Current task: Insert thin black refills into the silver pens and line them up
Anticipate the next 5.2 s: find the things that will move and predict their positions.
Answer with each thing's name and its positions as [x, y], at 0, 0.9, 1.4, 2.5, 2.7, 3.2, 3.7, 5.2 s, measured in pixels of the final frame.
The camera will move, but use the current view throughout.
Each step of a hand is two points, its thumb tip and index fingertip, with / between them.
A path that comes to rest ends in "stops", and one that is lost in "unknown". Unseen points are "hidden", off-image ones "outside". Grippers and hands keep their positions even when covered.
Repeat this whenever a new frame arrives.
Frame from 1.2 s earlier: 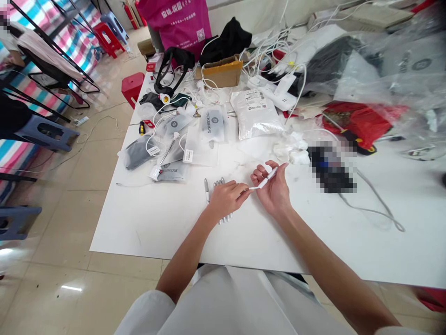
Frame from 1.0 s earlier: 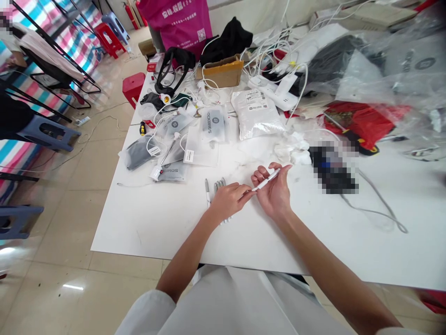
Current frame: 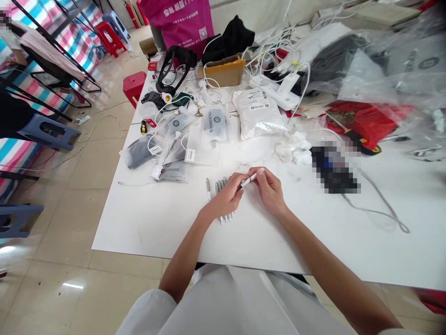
silver pen with grey grip: [248, 181] [242, 181] [244, 181] [244, 181] [243, 180] [245, 173] [247, 173] [274, 177]
left hand: [243, 191]/[254, 177] [242, 183]/[241, 179] [242, 184]/[241, 180] [241, 183]/[240, 180] [241, 183]/[240, 180] [235, 174]/[231, 167] [233, 172]/[231, 172] [210, 168]/[213, 172]
right hand: [262, 172]/[249, 176] [250, 174]/[258, 179] [246, 180]/[247, 182] [248, 178]/[249, 181] [246, 179]/[248, 185] [254, 172]/[253, 177] [253, 173]/[253, 178] [293, 154]/[284, 159]

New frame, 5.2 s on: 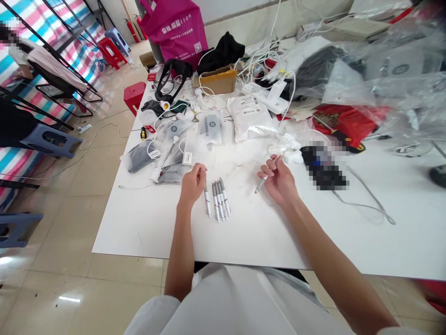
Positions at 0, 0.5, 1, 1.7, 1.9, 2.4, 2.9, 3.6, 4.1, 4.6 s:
silver pen with grey grip: [266, 176] [277, 180] [278, 181] [251, 174] [242, 185] [233, 194] [234, 191] [236, 186] [236, 188] [243, 187]
silver pen with grey grip: [225, 196] [225, 196] [225, 196] [225, 196] [225, 196] [229, 204] [231, 196] [233, 187] [232, 190] [238, 188]
left hand: [206, 169]/[209, 173] [210, 172]/[203, 185] [217, 174]/[209, 186] [215, 172]/[219, 173] [216, 173]/[219, 175] [220, 174]/[223, 174] [240, 228]/[235, 188] [243, 209]/[246, 183] [243, 212]/[245, 185] [216, 179]/[216, 179]
right hand: [281, 153]/[274, 159] [291, 154]/[289, 165] [292, 156]/[290, 166] [249, 178]/[249, 178] [239, 189]/[244, 192] [232, 203]/[233, 201] [236, 190]/[235, 191] [260, 178]/[255, 177] [264, 178]/[260, 177] [266, 175]/[265, 172]

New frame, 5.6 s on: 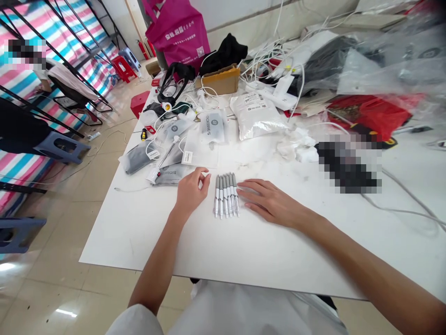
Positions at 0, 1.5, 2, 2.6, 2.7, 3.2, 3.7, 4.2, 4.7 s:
silver pen with grey grip: [217, 196] [211, 200] [199, 187] [211, 193] [213, 195] [213, 196] [212, 196] [211, 196] [216, 199]
left hand: [209, 177]/[208, 174] [215, 192]/[210, 193] [192, 171]/[190, 179] [208, 182]/[204, 187] [211, 185]/[208, 190] [217, 182]/[210, 189] [218, 183]/[211, 191] [218, 183]/[209, 190] [223, 189]/[217, 193]
right hand: [248, 206]/[235, 194] [263, 185]/[262, 187] [246, 205]/[252, 192] [234, 216]/[235, 201] [234, 216]/[233, 199] [235, 215]/[231, 197] [246, 199]/[247, 186] [252, 193]/[253, 183] [245, 206]/[239, 191]

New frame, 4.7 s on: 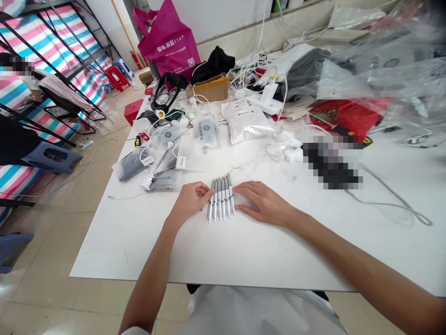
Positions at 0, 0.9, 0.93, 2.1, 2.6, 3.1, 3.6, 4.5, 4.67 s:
silver pen with grey grip: [231, 195] [225, 198] [225, 199] [232, 204] stops
silver pen with grey grip: [211, 202] [209, 209] [208, 209] [238, 185] [240, 189] [235, 185] [232, 182] [228, 174] [228, 175]
silver pen with grey grip: [215, 200] [213, 206] [213, 206] [216, 209] stops
left hand: [216, 192]/[211, 196] [213, 199]/[208, 202] [214, 200]/[208, 202] [234, 176]/[224, 180] [239, 186]/[235, 183] [235, 180]/[228, 184] [227, 175]/[226, 178] [220, 172]/[221, 172] [222, 172]/[222, 173]
right hand: [238, 207]/[232, 192] [230, 216]/[220, 200] [230, 216]/[220, 200] [241, 190]/[245, 197] [244, 195]/[247, 200] [247, 190]/[239, 187] [245, 189]/[240, 184] [250, 182]/[242, 180] [250, 183]/[242, 179]

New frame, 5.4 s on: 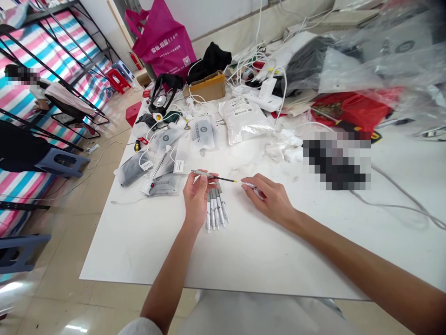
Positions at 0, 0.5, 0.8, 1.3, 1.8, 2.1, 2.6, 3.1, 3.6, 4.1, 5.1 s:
silver pen with grey grip: [217, 178] [234, 186] [236, 189] [234, 190] [233, 192] [233, 192] [234, 192] [239, 190] [239, 186] [239, 186] [252, 185]
left hand: [207, 175]/[207, 174] [231, 185]/[227, 183] [236, 190]/[233, 187] [236, 192]/[231, 188] [235, 195]/[232, 193] [233, 195]/[233, 192] [230, 193]/[234, 190] [229, 191]/[232, 188] [230, 191]/[232, 187] [231, 191]/[232, 187] [244, 201]/[237, 191]
right hand: [246, 187]/[242, 184] [241, 194]/[240, 187] [243, 195]/[242, 192] [243, 194]/[242, 193] [243, 195]/[239, 194] [242, 194]/[237, 193] [240, 196]/[238, 192] [242, 194]/[242, 184] [246, 192]/[245, 181] [248, 193]/[245, 179] [261, 169]/[260, 177]

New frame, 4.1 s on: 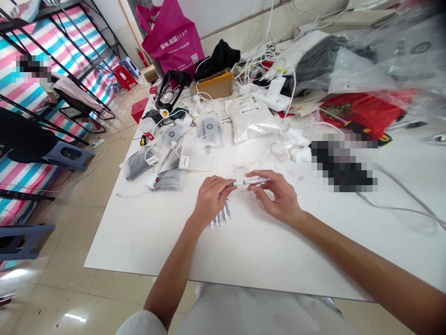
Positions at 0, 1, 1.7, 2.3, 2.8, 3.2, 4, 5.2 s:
silver pen with grey grip: [245, 182] [258, 181] [289, 179] [286, 178] [262, 173] [255, 187] stops
silver pen with grey grip: hidden hidden [212, 206] [212, 206] [211, 209] [206, 209] [226, 183] [232, 190]
left hand: [236, 187]/[237, 183] [249, 197]/[242, 187] [213, 172]/[213, 173] [218, 180]/[212, 187] [212, 189]/[212, 189] [213, 193]/[212, 191] [205, 173]/[202, 172] [211, 173]/[218, 171]
right hand: [253, 189]/[251, 176] [268, 165]/[267, 174] [294, 151]/[299, 169] [293, 152]/[296, 169] [264, 174]/[259, 172] [255, 203]/[249, 193] [264, 192]/[263, 185] [281, 173]/[288, 159]

